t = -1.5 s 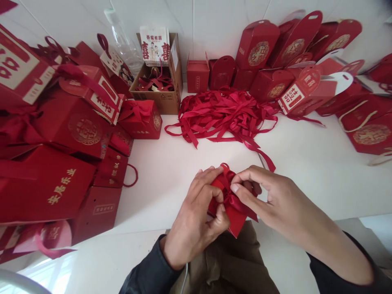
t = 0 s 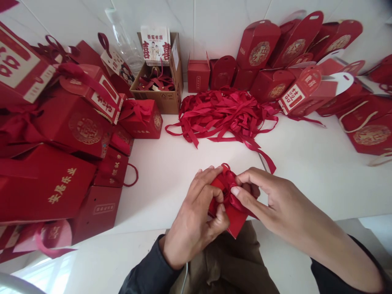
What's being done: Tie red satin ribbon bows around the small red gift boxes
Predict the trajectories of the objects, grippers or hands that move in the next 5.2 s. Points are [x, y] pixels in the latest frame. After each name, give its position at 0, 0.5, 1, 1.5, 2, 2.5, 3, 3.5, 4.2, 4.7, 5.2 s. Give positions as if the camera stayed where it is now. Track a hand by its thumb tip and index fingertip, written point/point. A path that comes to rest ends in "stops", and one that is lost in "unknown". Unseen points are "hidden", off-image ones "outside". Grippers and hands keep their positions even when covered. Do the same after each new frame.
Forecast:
small red gift box: [231, 207] [230, 207] [231, 206] [232, 205] [231, 207] [229, 203] [225, 198] [225, 199] [228, 201] [229, 198] [235, 199]
red satin ribbon: [229, 191] [229, 191] [231, 194] [232, 196] [230, 196] [229, 193] [229, 187] [225, 187] [230, 191] [229, 189] [236, 185]
left hand: [218, 205]/[223, 207] [216, 206]/[223, 206] [217, 204]/[222, 205] [217, 203]/[222, 205] [217, 202]/[222, 202] [205, 197]/[217, 198] [215, 202]/[213, 195] [203, 192]/[210, 198] [214, 205]/[212, 203] [209, 200]/[213, 201] [225, 176]/[231, 176]
right hand: [236, 186]/[238, 193] [235, 177]/[239, 186] [250, 211]/[245, 212] [265, 240]/[260, 243] [240, 186]/[235, 185] [247, 181]/[240, 176] [243, 182]/[238, 177] [242, 177]/[235, 176] [246, 189]/[243, 168] [248, 182]/[242, 169] [249, 173]/[236, 175]

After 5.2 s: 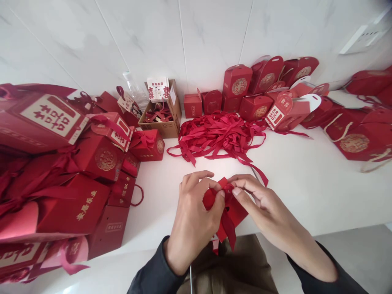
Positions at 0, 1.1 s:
left hand: [216, 190]/[220, 190] [200, 213]/[203, 216]
right hand: [234, 186]/[226, 189] [233, 204]/[230, 184]

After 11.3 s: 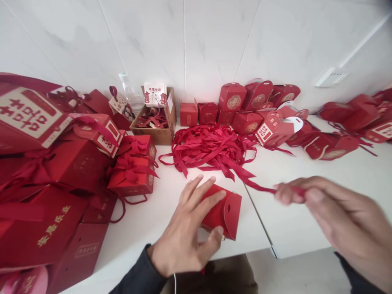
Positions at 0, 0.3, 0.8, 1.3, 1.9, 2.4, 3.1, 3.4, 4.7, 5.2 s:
small red gift box with gold cord: [220, 212] [219, 215] [219, 215] [220, 216] [211, 220] [208, 221] [187, 208] [169, 207] [226, 210] [223, 213]
red satin ribbon: [260, 187] [246, 208] [242, 205] [237, 194] [229, 205] [220, 202] [185, 201] [171, 188] hidden [199, 207]
left hand: [215, 229]/[224, 197] [217, 227]/[221, 199] [214, 215]/[221, 207] [214, 209]/[220, 210] [200, 215]/[196, 202] [201, 212]/[201, 205] [154, 174]/[154, 178] [142, 169]/[141, 170] unknown
right hand: [288, 190]/[282, 210] [249, 204]/[258, 223] [238, 210]/[237, 218] [233, 205]/[224, 193] [217, 206]/[216, 216] [211, 203]/[209, 211] [240, 190]/[237, 204] [207, 207]/[206, 193] [247, 216]/[257, 233] [253, 202]/[244, 219]

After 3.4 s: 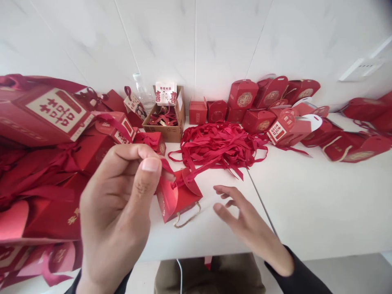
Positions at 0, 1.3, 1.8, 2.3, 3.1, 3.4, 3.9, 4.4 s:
small red gift box with gold cord: [179, 194] [233, 207] [230, 209] [232, 205] [230, 204] [229, 204] [230, 205] [235, 205]
red satin ribbon: [181, 177] hidden [206, 202] [234, 198] [242, 199] [244, 197] [249, 201] [258, 195]
right hand: [214, 202]/[213, 189] [255, 213]/[264, 231] [262, 200]/[251, 217] [267, 190]/[261, 194] [269, 200]/[268, 208] [272, 197]/[274, 203] [278, 186]/[272, 182] [298, 177]/[287, 181]

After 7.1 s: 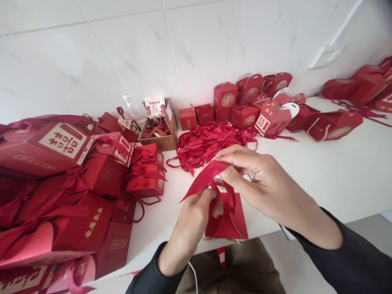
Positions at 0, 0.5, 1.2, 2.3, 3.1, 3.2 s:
small red gift box with gold cord: [227, 217] [225, 216] [223, 214] [221, 211] stops
red satin ribbon: [210, 174] [201, 196] [196, 199] [223, 197] [221, 205] [221, 206]
right hand: [218, 169]/[210, 177] [209, 188]/[199, 194] [246, 207]/[253, 217] [235, 177]/[241, 190] [241, 200]/[250, 213] [242, 199]/[252, 214]

